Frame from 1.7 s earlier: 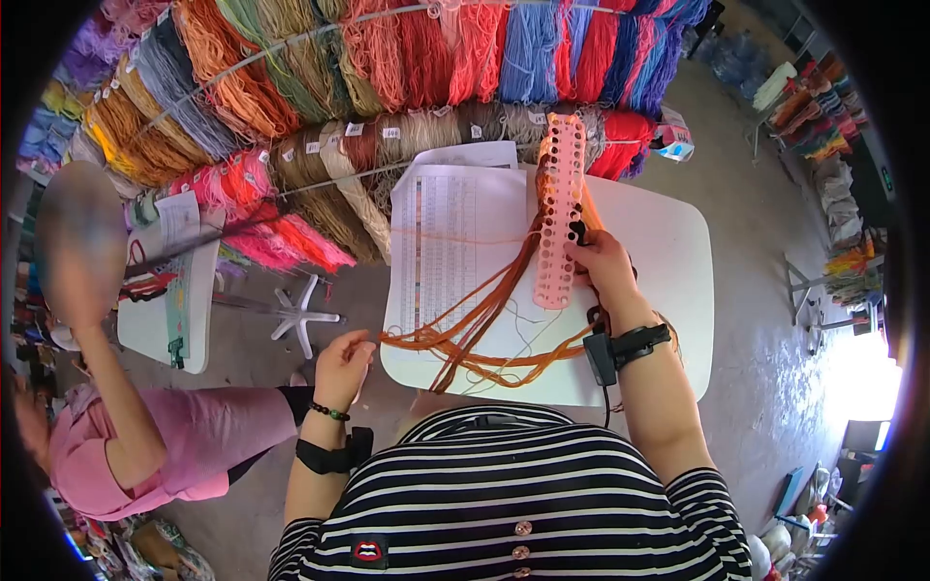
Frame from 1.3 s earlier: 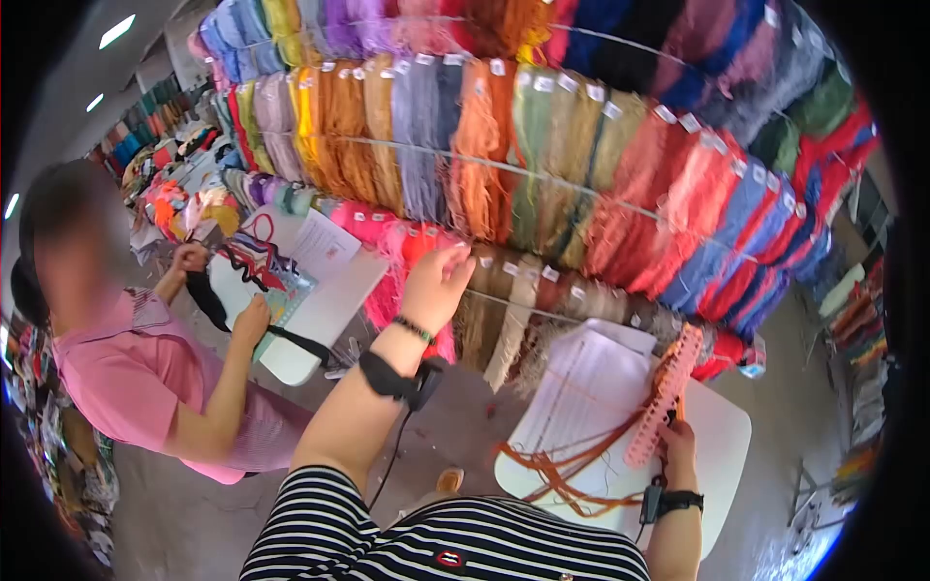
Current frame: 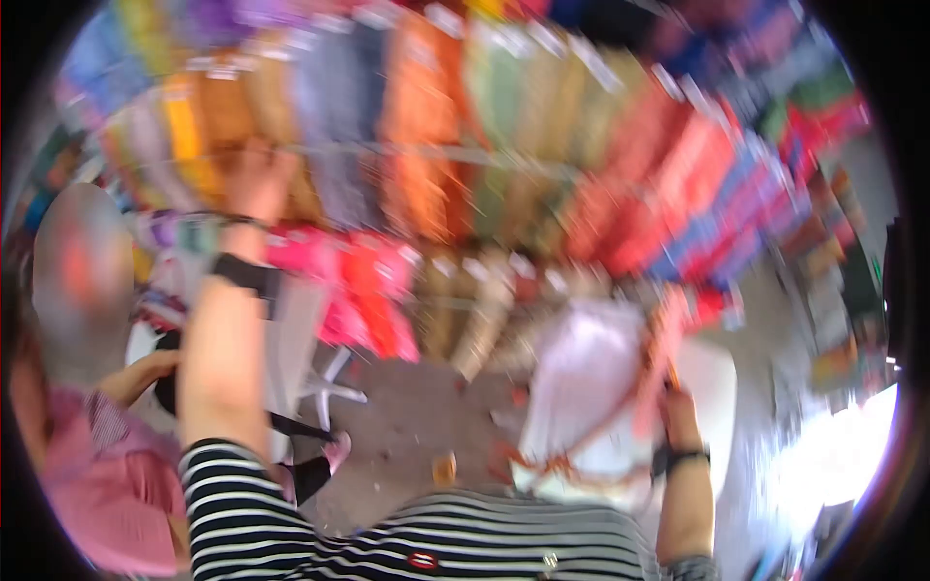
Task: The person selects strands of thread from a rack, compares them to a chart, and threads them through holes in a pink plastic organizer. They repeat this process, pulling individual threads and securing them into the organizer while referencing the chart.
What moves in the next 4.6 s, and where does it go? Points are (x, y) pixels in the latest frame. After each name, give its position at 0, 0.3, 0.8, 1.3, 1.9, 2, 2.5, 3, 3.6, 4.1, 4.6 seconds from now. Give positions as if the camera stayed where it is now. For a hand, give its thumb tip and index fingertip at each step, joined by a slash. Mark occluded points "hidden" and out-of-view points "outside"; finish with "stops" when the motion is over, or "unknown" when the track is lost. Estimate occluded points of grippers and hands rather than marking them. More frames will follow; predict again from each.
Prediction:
golden-orange thread strand: hidden hidden hidden hidden hidden hidden (221, 104) (214, 118) (213, 122) (212, 184) (380, 417)
left hand: (283, 151)/(269, 145) (274, 151)/(250, 134) (291, 144)/(267, 130) (284, 147)/(278, 139) (228, 116)/(226, 116) (228, 113)/(226, 113) (227, 102)/(222, 105) (212, 112)/(212, 115) (205, 118)/(212, 120) (217, 181)/(224, 184) (396, 444)/(396, 450)

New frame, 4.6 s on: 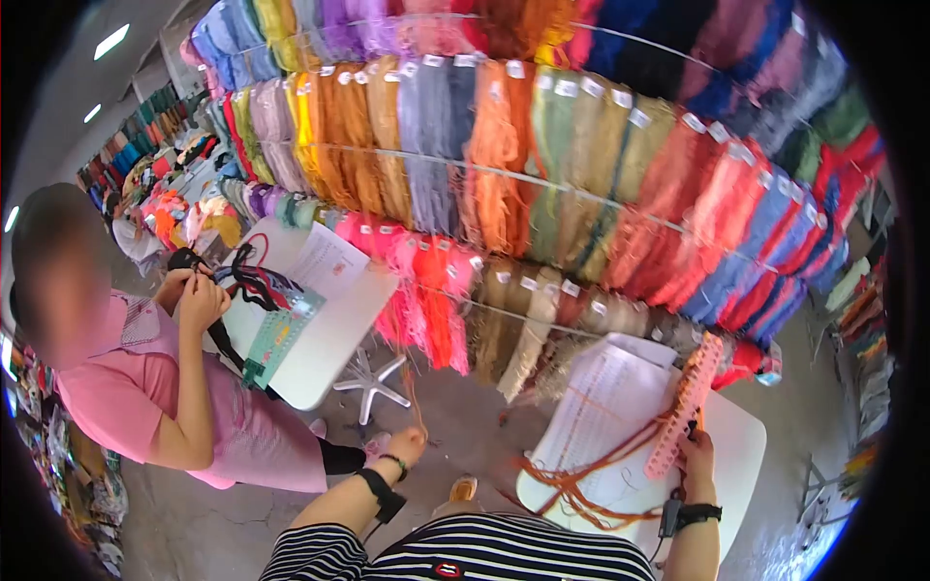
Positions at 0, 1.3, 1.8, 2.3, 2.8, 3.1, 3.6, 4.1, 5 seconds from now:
golden-orange thread strand: (416, 407) (710, 510) (734, 508) (738, 512) (718, 486) (719, 487) stops
left hand: (421, 434)/(420, 441) (659, 535)/(650, 540) (637, 517)/(625, 528) (636, 498)/(635, 500) (662, 440)/(662, 436) (670, 435)/(671, 421) (677, 436)/(676, 419) (681, 430)/(681, 415) (685, 428)/(688, 407)
right hand: (683, 436)/(687, 430) (795, 465)/(781, 462) unknown

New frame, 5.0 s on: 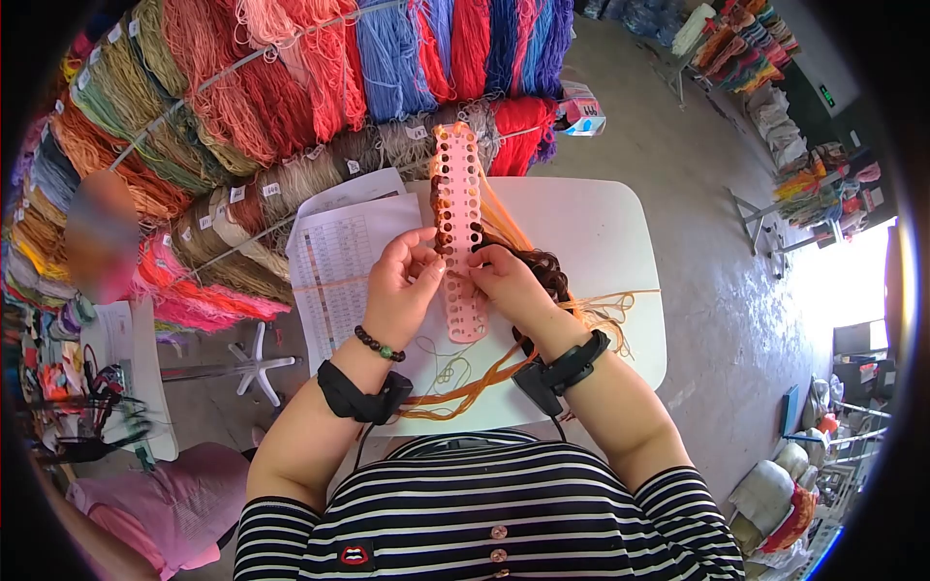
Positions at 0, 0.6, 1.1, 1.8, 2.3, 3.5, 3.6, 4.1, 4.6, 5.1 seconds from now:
pink plastic thread organizer with threads: (461, 232) (463, 234) (476, 243) (476, 240) (469, 241) (478, 239) (476, 239) (474, 239) (476, 240) (460, 282)
golden-orange thread strand: (578, 301) (579, 294) (287, 292) hidden hidden hidden hidden hidden hidden hidden
golden-orange thread strand: hidden hidden hidden hidden (38, 242) (39, 262) (39, 260) (41, 269) (158, 342) (319, 415)
left hand: (442, 264)/(432, 232) (460, 298)/(464, 244) (170, 286)/(185, 272) (49, 256)/(53, 256) (38, 242)/(37, 242) (32, 267)/(35, 266) (32, 264)/(35, 261) (37, 276)/(40, 274) (181, 358)/(197, 370) (287, 446)/(301, 452)
right hand: (470, 272)/(469, 267) (487, 265)/(497, 255) (485, 267)/(479, 262) (482, 261)/(485, 259) (468, 264)/(475, 253) (483, 262)/(489, 259) (482, 263)/(487, 258) (479, 262)/(484, 258) (486, 261)/(491, 256) (418, 398)/(381, 362)

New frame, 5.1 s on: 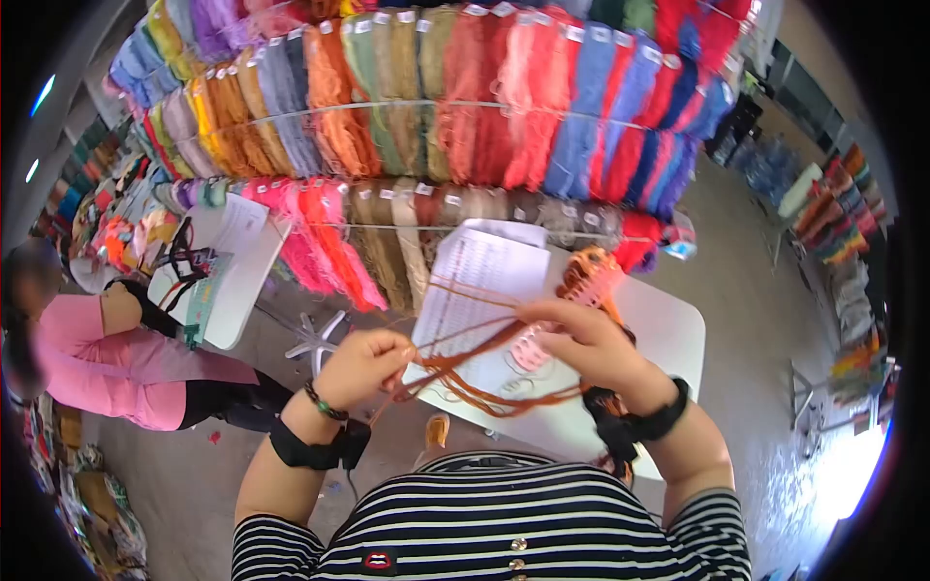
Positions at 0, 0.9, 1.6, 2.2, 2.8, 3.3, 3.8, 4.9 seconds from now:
pink plastic thread organizer with threads: (567, 308) (567, 308) (567, 308) (574, 307) (577, 309) (575, 305) (575, 307) (652, 306)
golden-orange thread strand: (462, 333) (527, 348) (682, 332) (635, 352) (635, 354) (634, 355) (636, 355) (545, 337)
left hand: (411, 351)/(415, 364) (473, 345)/(471, 355) (491, 346)/(498, 349) (539, 310)/(538, 314) (554, 322)/(558, 308) (550, 307)/(555, 293) (559, 339)/(570, 318) (377, 325)/(400, 339)
right hand: (543, 339)/(528, 311) (584, 355)/(580, 358) (844, 290)/(832, 293) (559, 320)/(558, 328) (566, 319)/(563, 335) (566, 327)/(565, 328) (575, 327)/(573, 323) (660, 343)/(658, 329)

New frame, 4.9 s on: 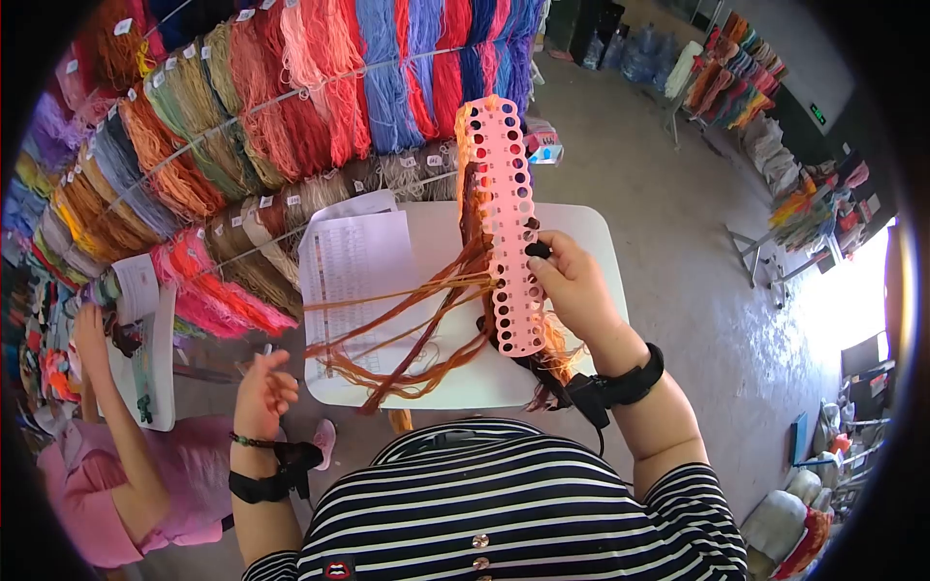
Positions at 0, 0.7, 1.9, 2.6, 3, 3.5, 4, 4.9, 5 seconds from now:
pink plastic thread organizer with threads: (507, 225) (768, 194) (407, 235) (405, 235) (403, 234) (395, 232) (401, 235) (381, 229) (386, 231)
left hand: (252, 354)/(282, 357) (341, 392)/(334, 370) (311, 360)/(318, 349) (266, 324)/(267, 314) (256, 325)/(257, 316) (199, 279)/(198, 271) (90, 225)/(90, 227) (83, 198)/(83, 200) (80, 201)/(80, 204)
right hand: (532, 261)/(527, 247) (786, 210)/(782, 195) (432, 255)/(442, 234) (428, 265)/(444, 233) (426, 265)/(442, 234) (423, 260)/(437, 232) (434, 262)/(446, 234) (411, 253)/(428, 227) (416, 255)/(433, 227)

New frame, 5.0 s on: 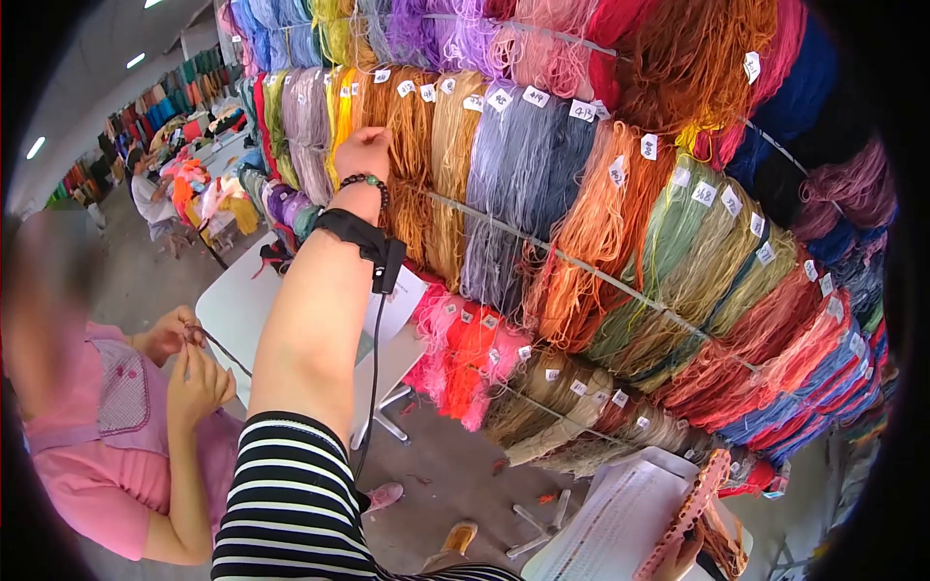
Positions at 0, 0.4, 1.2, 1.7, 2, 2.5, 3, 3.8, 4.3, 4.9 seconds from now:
orange-brown thread strand: (388, 135) (384, 137) (380, 130) (378, 130) (375, 123) (391, 137) (379, 135) (375, 134) (374, 129) (391, 201)
left hand: (387, 131)/(382, 132) (376, 131)/(377, 133) (373, 130)/(374, 129) (370, 132)/(371, 127) (374, 129)/(372, 117) (389, 135)/(383, 136) (379, 133)/(375, 134) (372, 135)/(370, 132) (371, 127)/(372, 127) (388, 210)/(392, 214)

